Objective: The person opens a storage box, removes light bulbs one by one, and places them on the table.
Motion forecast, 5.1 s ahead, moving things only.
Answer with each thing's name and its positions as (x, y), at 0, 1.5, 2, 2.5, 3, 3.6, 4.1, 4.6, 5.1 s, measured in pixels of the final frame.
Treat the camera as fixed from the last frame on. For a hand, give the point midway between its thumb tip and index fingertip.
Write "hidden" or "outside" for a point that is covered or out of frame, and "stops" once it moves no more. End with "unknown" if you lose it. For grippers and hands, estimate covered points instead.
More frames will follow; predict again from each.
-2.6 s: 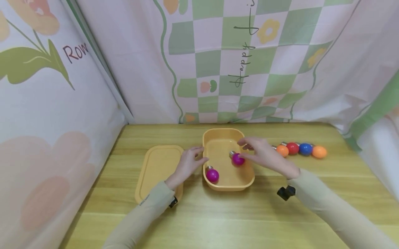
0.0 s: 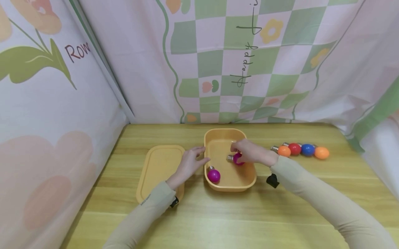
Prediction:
purple light bulb: (237, 159) (237, 155) (249, 148) (266, 148) (283, 156) (297, 164) (304, 167) (302, 164) (302, 164)
right hand: (243, 158) (244, 156) (255, 150) (272, 150) (289, 157) (305, 164) (309, 166) stops

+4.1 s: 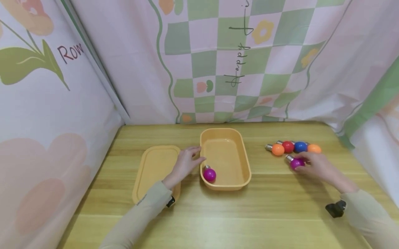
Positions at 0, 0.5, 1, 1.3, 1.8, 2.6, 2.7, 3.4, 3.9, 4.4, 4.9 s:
right hand: (302, 163) (301, 162) (301, 161) (301, 160) (301, 160) (302, 159) (302, 159) (302, 159) (304, 158) (305, 155) (293, 156)

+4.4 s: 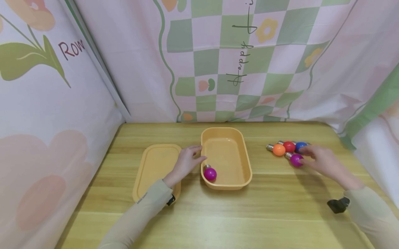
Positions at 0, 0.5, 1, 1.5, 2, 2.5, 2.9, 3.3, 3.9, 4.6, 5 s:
purple light bulb: (210, 174) (210, 174) (210, 174) (210, 174) (210, 174) (210, 174) (210, 174) (210, 174) (210, 172) (214, 171) (218, 170)
right hand: (306, 156) (294, 156) (276, 158) (261, 158) (247, 163) (234, 167) (226, 169) (222, 171) (221, 175) (224, 174) (227, 172)

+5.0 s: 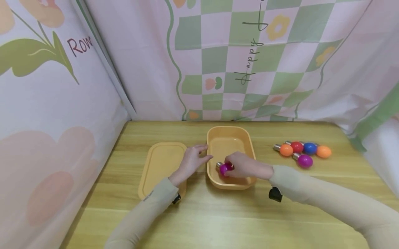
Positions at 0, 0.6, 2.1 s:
purple light bulb: (224, 169) (235, 162) hidden
right hand: (234, 171) (243, 164) unknown

